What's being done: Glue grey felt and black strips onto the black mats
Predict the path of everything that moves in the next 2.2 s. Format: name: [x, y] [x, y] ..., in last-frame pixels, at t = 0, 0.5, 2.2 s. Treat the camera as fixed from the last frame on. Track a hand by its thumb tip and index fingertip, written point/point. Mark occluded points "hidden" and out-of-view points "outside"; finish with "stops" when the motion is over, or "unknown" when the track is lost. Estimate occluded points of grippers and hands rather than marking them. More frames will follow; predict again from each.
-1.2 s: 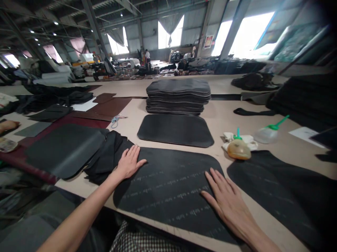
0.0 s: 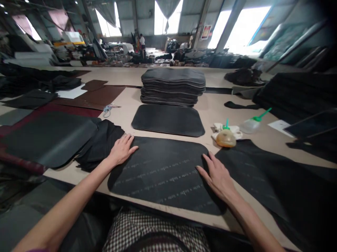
black mat with printed lettering: [166, 172] [167, 172] [172, 121]
left hand: [136, 147]/[134, 137] [137, 142]/[134, 136] [134, 110]/[132, 107]
right hand: [199, 166]/[204, 155] [199, 159]/[207, 145] [205, 120]/[206, 117]

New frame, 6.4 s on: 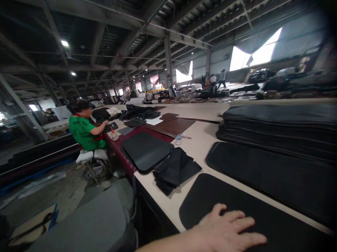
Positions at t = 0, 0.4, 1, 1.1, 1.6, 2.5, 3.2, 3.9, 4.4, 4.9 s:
amber glue bottle with green nozzle: hidden outside [242, 220] [231, 215] [211, 214] [229, 188] outside hidden hidden hidden
left hand: outside/[269, 238] outside/[271, 242] outside outside outside outside outside outside outside outside/[276, 248]

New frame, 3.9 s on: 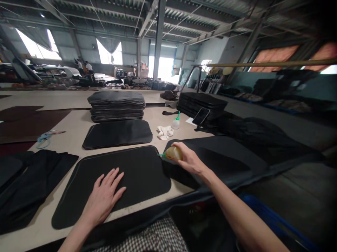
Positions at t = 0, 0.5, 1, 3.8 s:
amber glue bottle with green nozzle: [173, 154] [196, 182] [164, 199] [160, 135]
left hand: [123, 190]/[125, 175] [123, 190]/[125, 175] [115, 184]/[118, 170] unknown
right hand: [179, 160]/[172, 146] [196, 188]/[192, 171] [166, 207]/[164, 187] [159, 150]/[160, 146]

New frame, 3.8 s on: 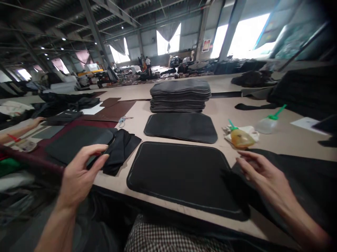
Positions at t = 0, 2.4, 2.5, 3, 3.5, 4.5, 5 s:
right hand: [239, 160]/[238, 155] [170, 227]/[165, 215] [166, 227]/[161, 217] [164, 227]/[158, 217] [158, 230]/[154, 221] [138, 243]/[136, 243] [132, 243]/[131, 246]

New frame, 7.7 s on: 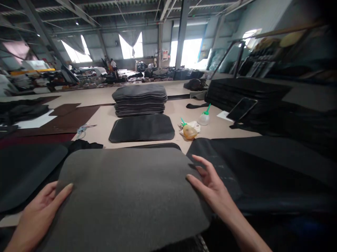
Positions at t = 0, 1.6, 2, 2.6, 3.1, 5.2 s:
amber glue bottle with green nozzle: [189, 132] [189, 132] [189, 132] [189, 132] [189, 132] [196, 127]
grey felt sheet: [129, 196] [133, 175] [134, 176] [143, 175] stops
left hand: [76, 179]/[74, 178] [107, 171]/[103, 164] unknown
right hand: [189, 174]/[190, 158] [180, 173]/[178, 163] [180, 173]/[179, 164] [179, 177]/[175, 173] [178, 177]/[175, 172] [202, 124]/[194, 124]

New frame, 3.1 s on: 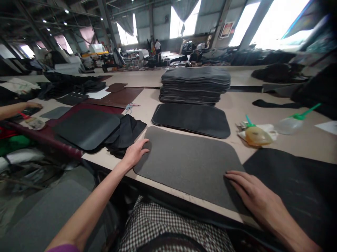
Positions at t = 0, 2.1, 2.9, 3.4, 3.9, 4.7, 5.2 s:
amber glue bottle with green nozzle: [257, 137] [283, 132] [168, 152] [160, 154] [160, 165] [164, 136] [170, 132]
left hand: [148, 149]/[149, 141] [182, 163]/[183, 152] [190, 174]/[188, 157] unknown
right hand: [233, 184]/[226, 177] [312, 130]/[287, 128] [162, 155]/[164, 142] [153, 155]/[158, 145] [151, 165]/[155, 154] [160, 140]/[159, 129] [166, 135]/[167, 125]

